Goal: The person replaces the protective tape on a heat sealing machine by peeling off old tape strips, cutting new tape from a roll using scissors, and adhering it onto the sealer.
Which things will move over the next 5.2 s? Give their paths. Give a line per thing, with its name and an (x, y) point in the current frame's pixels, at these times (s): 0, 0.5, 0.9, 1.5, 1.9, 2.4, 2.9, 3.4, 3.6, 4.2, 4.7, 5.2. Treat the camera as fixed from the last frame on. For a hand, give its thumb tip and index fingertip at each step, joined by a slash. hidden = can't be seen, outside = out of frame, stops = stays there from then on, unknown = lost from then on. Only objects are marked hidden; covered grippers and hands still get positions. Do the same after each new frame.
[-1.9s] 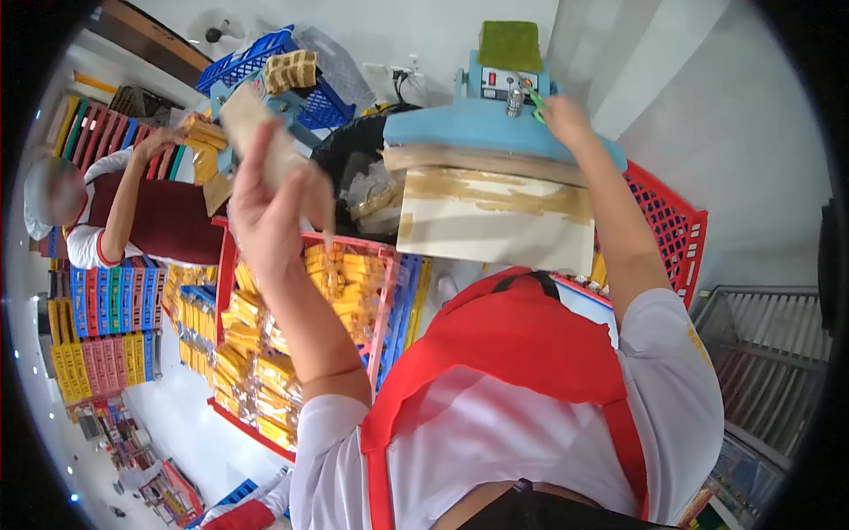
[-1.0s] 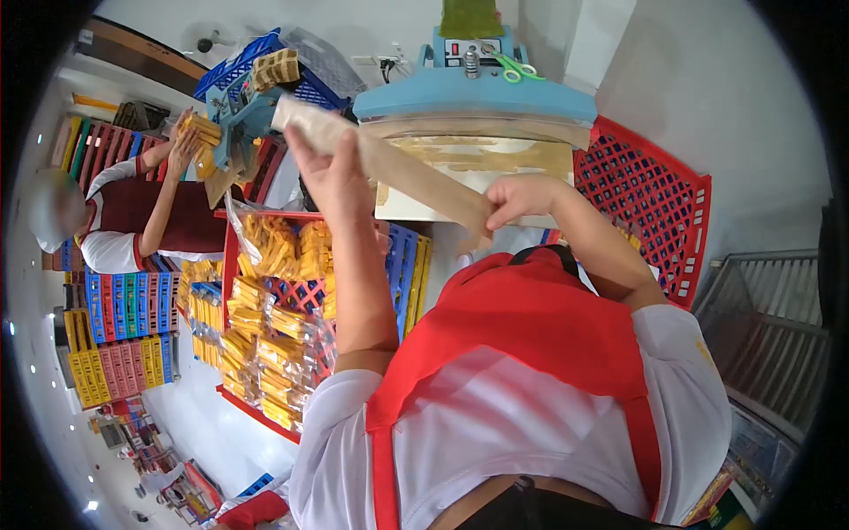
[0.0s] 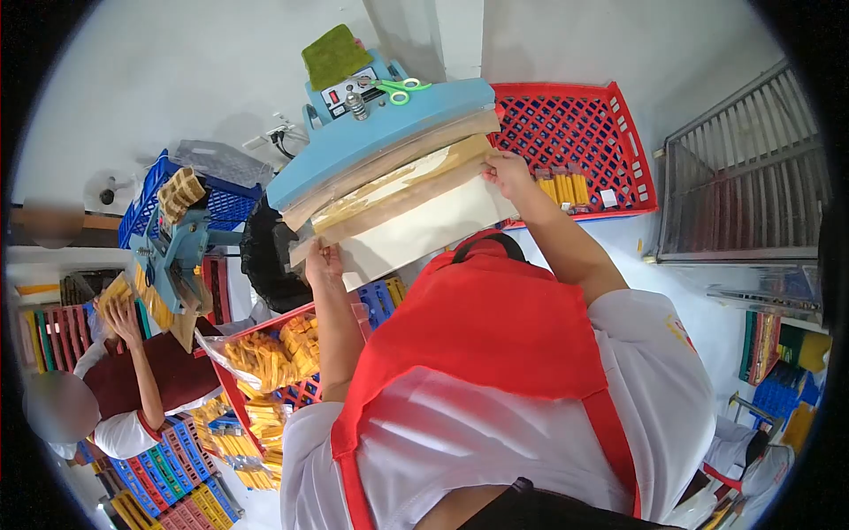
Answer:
wide tan tape strip: (402, 201) (385, 186) (383, 185) (389, 163) (387, 161) (385, 161) (386, 162) stops
left hand: (310, 240)/(316, 236) (305, 240)/(310, 239) (313, 225)/(314, 223) (322, 193)/(325, 193) (297, 205)/(296, 200) (285, 216)/(285, 204) (298, 207)/(300, 193) (336, 186)/(341, 183) (346, 177)/(350, 171) (349, 185)/(351, 182) stops
right hand: (486, 154)/(488, 155) (467, 132)/(470, 133) (482, 119)/(482, 116) (511, 109)/(505, 108) (495, 116)/(491, 112) (490, 114)/(491, 109) (459, 127)/(457, 126) (445, 140)/(440, 137) (439, 137)/(433, 136) (456, 131)/(450, 134) (476, 128)/(470, 133) (479, 122)/(479, 126)

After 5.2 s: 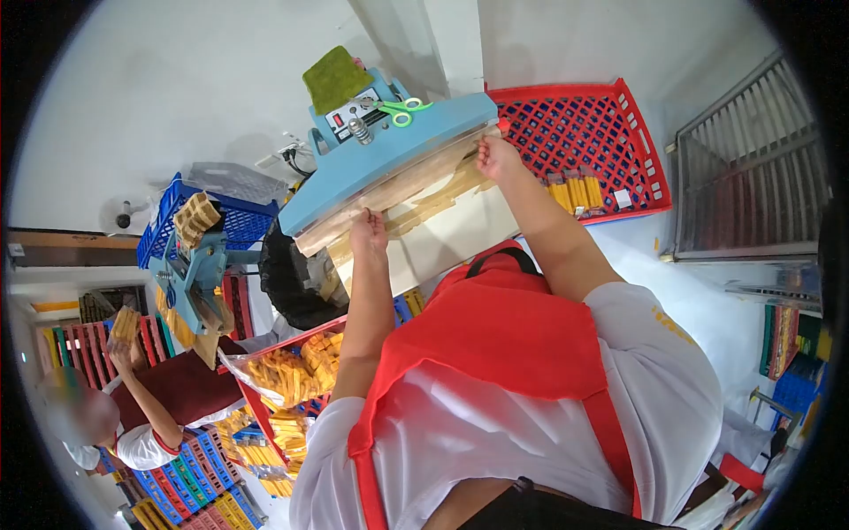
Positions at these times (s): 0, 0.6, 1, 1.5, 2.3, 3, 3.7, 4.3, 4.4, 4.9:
left hand: (362, 209)/(365, 207) (350, 214)/(356, 213) (327, 225)/(331, 221) (315, 229)/(320, 225) (323, 231)/(325, 231) (323, 234)/(326, 229) (324, 233)/(327, 231) (325, 232)/(326, 233) (323, 232)/(325, 233) (396, 210)/(377, 190)
right hand: (484, 137)/(484, 142) (501, 138)/(500, 146) (497, 138)/(495, 140) (499, 136)/(497, 138) (496, 142)/(496, 143) (495, 131)/(496, 135) (493, 127)/(503, 118) (435, 189)/(425, 175) (431, 189)/(418, 169) (433, 195)/(419, 171)

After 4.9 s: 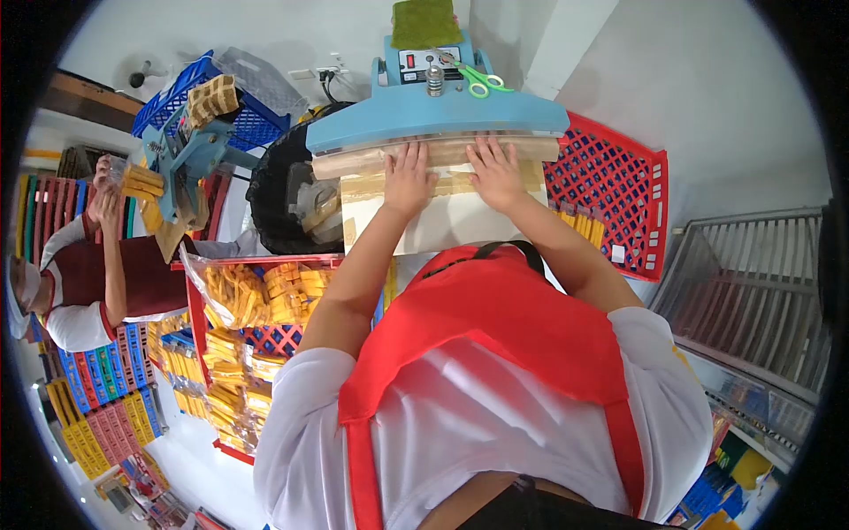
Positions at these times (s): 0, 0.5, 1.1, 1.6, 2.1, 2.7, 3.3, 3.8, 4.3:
green-handled scissors: (474, 77) (474, 77) (474, 77) (474, 77) (463, 73) (468, 74) (486, 76) (545, 85) (647, 164)
left hand: (433, 173)/(423, 145) (434, 178)/(427, 150) (433, 180)/(427, 156) (433, 188)/(425, 157) (435, 192)/(424, 163) (471, 183)/(447, 164) (484, 245)/(478, 239) (497, 230)/(494, 225) (544, 166)/(549, 166)
right hand: (474, 174)/(472, 146) (475, 180)/(476, 154) (470, 179)/(473, 157) (464, 173)/(470, 164) (470, 85)/(473, 82) (474, 85)/(466, 67) (489, 76)/(480, 71) (556, 94)/(539, 88) (660, 177)/(641, 158)

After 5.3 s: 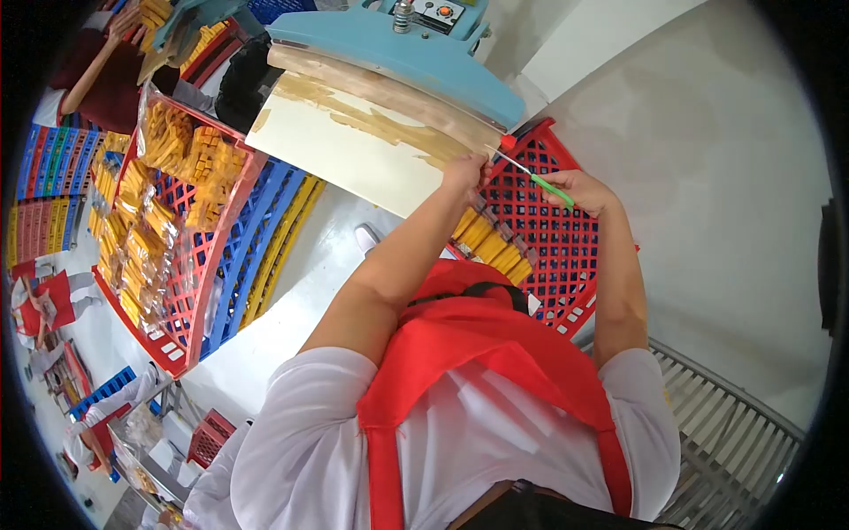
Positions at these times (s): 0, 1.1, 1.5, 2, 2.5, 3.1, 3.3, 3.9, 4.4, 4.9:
green-handled scissors: (540, 182) (531, 172) (526, 172) (523, 171) (502, 159) (469, 144) (451, 134) (402, 113) (366, 101) (330, 86)
wide tan tape strip: (390, 95) (390, 94) (388, 93) (390, 94) (388, 91) (385, 89) (388, 91) (380, 86) (382, 83) (373, 74)
right hand: (547, 197)/(535, 180) (538, 187)/(523, 172) (535, 186)/(521, 173) (528, 186)/(516, 170) (505, 174)/(493, 156) (476, 163)/(464, 145) (460, 152)/(449, 133) (407, 130)/(403, 114) (369, 118)/(367, 103) (332, 103)/(335, 88)

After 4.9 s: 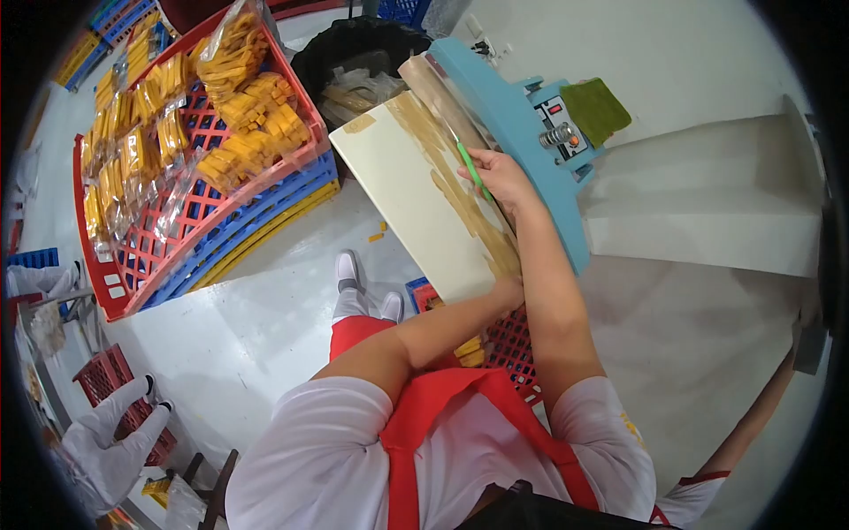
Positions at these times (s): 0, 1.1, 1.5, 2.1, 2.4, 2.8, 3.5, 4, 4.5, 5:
green-handled scissors: (464, 154) (390, 95) (603, 230) (584, 171) (582, 153) (577, 154) (574, 160) stops
wide tan tape strip: (476, 147) (483, 158) (483, 158) (483, 158) (483, 158) (483, 158) (493, 172) (491, 176) stops
thin tan tape offcut: hidden hidden (391, 74) (389, 46) (389, 39) hidden hidden hidden hidden hidden
left hand: (536, 285)/(534, 290) (521, 311)/(528, 306) (370, 17)/(376, 23) outside (374, 64)/(370, 61) (365, 90)/(360, 87) (480, 167)/(485, 158) (482, 164)/(472, 155) (423, 83)/(426, 88) (432, 89)/(431, 95)
right hand: (460, 173)/(462, 155) (385, 116)/(386, 96) (590, 242)/(599, 220) (574, 182)/(592, 173) (568, 162)/(586, 159) (566, 160)/(574, 162) (511, 205)/(514, 197) (495, 222)/(491, 220) (545, 281)/(539, 284) (545, 278)/(543, 278)

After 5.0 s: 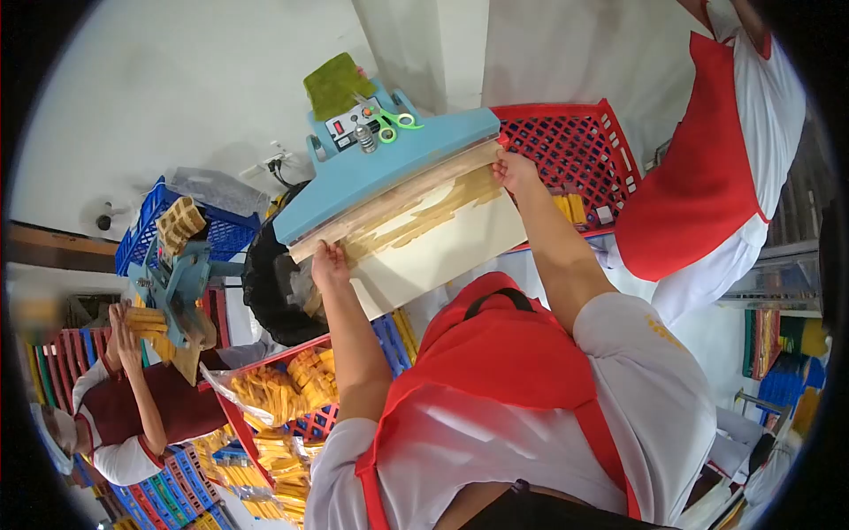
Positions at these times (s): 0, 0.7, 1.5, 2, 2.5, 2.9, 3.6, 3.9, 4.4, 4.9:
wide tan tape strip: (398, 197) (391, 199) (391, 201) (389, 201) (389, 202) (393, 200) (396, 200) (398, 204) (422, 203) (407, 210)
left hand: (318, 240)/(323, 241) (320, 242)/(323, 243) (350, 241)/(327, 222) (377, 232)/(345, 213) (378, 231)/(348, 210) (335, 249)/(311, 236) (303, 251)/(308, 251) (320, 246)/(325, 246) (341, 237)/(339, 231) (389, 228)/(400, 228)
right hand: (497, 151)/(497, 153) (379, 236)/(368, 212) (459, 179)/(464, 149) (421, 211)/(419, 169) (422, 208)/(422, 166) (495, 167)/(505, 150) (513, 152)/(513, 154) (497, 157)/(498, 161) (493, 164)/(496, 164) (489, 170)/(486, 174)

